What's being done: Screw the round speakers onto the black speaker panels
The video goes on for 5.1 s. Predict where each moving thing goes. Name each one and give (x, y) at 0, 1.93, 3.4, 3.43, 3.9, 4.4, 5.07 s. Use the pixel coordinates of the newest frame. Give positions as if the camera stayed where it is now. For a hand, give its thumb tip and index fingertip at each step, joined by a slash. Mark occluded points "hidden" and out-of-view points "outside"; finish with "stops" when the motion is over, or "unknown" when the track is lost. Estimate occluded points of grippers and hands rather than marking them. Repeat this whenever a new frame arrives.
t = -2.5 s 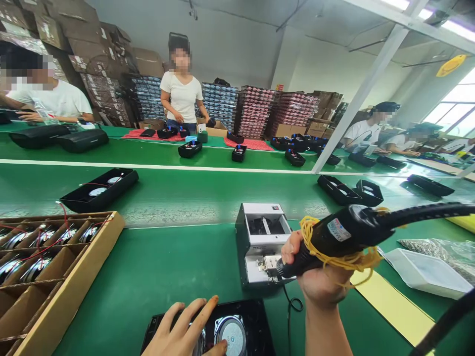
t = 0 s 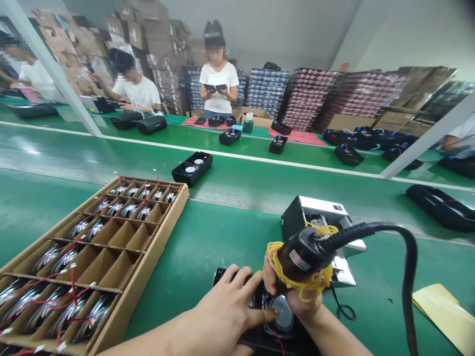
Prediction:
black electric screwdriver with yellow cord: (301, 259) (463, 256) (324, 242) (323, 242) (328, 244) (309, 246) (301, 250)
black speaker panel with two round speakers: (263, 311) (275, 316) (274, 325) stops
left hand: outside/(285, 313) (256, 335)/(262, 300) (253, 329)/(265, 304) stops
right hand: (323, 285)/(271, 272) (463, 283)/(384, 253) (358, 269)/(290, 247) (356, 267)/(290, 246) (360, 270)/(292, 251) (344, 285)/(279, 268) (326, 280)/(273, 258)

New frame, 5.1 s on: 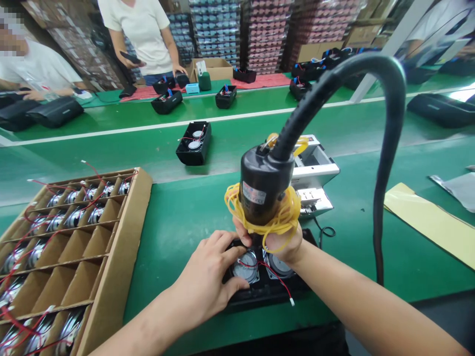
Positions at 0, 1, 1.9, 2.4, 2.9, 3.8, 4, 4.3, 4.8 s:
black electric screwdriver with yellow cord: (263, 193) (313, 186) (424, 121) (423, 137) (344, 162) (228, 199) (226, 200) (222, 209) (223, 212)
left hand: (246, 280)/(251, 254) (241, 284)/(249, 253) (242, 275)/(255, 266) (233, 278)/(247, 268) (234, 305)/(250, 267) (245, 314)/(248, 267) (246, 315)/(248, 269) (246, 311)/(248, 268) (247, 309)/(249, 265)
right hand: (289, 215)/(239, 212) (346, 197)/(258, 180) outside/(358, 139) outside/(357, 136) unknown

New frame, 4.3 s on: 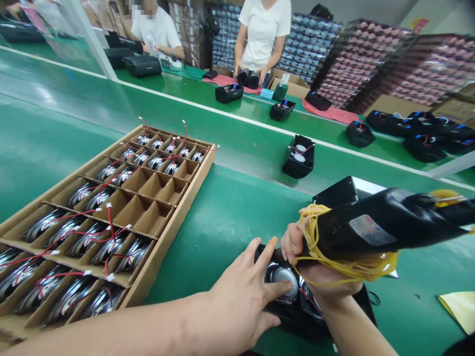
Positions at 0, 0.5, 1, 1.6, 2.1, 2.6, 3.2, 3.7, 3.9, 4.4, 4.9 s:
black electric screwdriver with yellow cord: (356, 232) (346, 234) (341, 234) (342, 236) outside outside outside outside outside outside outside
black speaker panel with two round speakers: (301, 295) (300, 294) (301, 294) (302, 294) (302, 293) (311, 294) (287, 275) (283, 271) (286, 271) (299, 274) (294, 275)
left hand: (280, 327)/(292, 287) (282, 326)/(295, 285) (282, 324)/(294, 284) (282, 327)/(293, 285) (281, 309)/(296, 277) (321, 303)/(338, 293) (282, 274)/(308, 282) (275, 276)/(305, 282) (293, 288)/(314, 298) (294, 280)/(310, 295) (280, 277)/(314, 282)
right hand: (381, 255)/(299, 232) (361, 245)/(297, 245) (369, 250)/(294, 247) (364, 251)/(293, 249) outside/(432, 220) unknown

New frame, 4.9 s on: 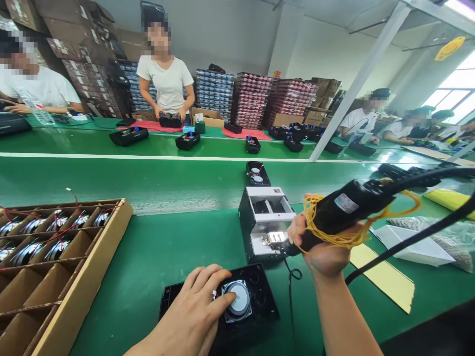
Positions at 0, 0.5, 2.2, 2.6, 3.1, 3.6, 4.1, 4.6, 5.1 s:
black electric screwdriver with yellow cord: (338, 213) (347, 254) hidden (316, 302) (305, 283) (301, 293) (300, 304) (301, 309) (349, 240)
left hand: (206, 314)/(236, 298) (208, 353)/(239, 297) (223, 352)/(238, 298) (225, 349)/(237, 295) (223, 347)/(235, 295) (224, 347)/(235, 296) (225, 351)/(236, 297) (223, 349)/(236, 297) outside/(235, 297)
right hand: (370, 225)/(303, 204) (388, 269)/(324, 225) unknown

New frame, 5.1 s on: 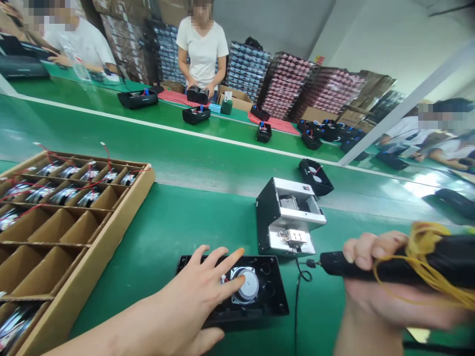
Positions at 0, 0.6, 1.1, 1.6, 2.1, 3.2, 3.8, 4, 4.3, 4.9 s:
black electric screwdriver with yellow cord: (416, 262) (391, 224) (419, 276) (320, 288) (302, 287) (332, 289) (347, 296) (345, 293) (335, 296) (344, 301)
left hand: (210, 331)/(247, 282) (207, 320)/(247, 283) (220, 327)/(243, 284) (222, 328)/(241, 282) (223, 327)/(242, 281) (236, 333)/(240, 294) (233, 311)/(234, 304) (231, 311)/(228, 304) (231, 315)/(226, 308) (231, 312)/(223, 296)
right hand: (471, 289)/(395, 250) (403, 238)/(346, 216) (469, 311)/(395, 228) (321, 276)/(281, 251) (304, 282)/(268, 259) (350, 304)/(321, 251) (371, 323)/(342, 254) (360, 318)/(329, 257) (364, 311)/(315, 266) (350, 333)/(337, 258)

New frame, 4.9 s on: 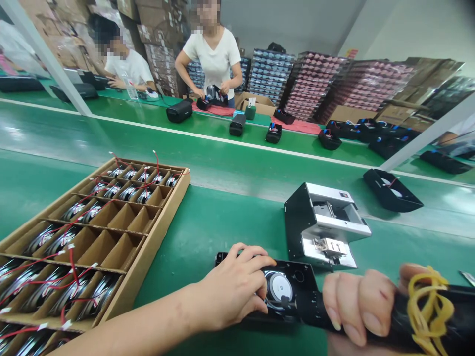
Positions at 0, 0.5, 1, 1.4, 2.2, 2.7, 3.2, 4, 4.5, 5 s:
black electric screwdriver with yellow cord: (419, 316) (413, 315) (404, 316) (409, 319) (360, 304) (356, 312) (352, 318) outside outside outside
left hand: (269, 314)/(259, 297) (271, 321)/(260, 297) (275, 321)/(263, 300) outside/(279, 295) (259, 327)/(277, 288) (259, 329)/(276, 290) (260, 332)/(279, 293) (236, 312)/(260, 284) (242, 316)/(267, 287) (244, 321)/(266, 284)
right hand: (433, 350)/(404, 270) outside/(370, 325) (394, 323)/(355, 325) (388, 309)/(366, 331) (346, 321)/(326, 266) unknown

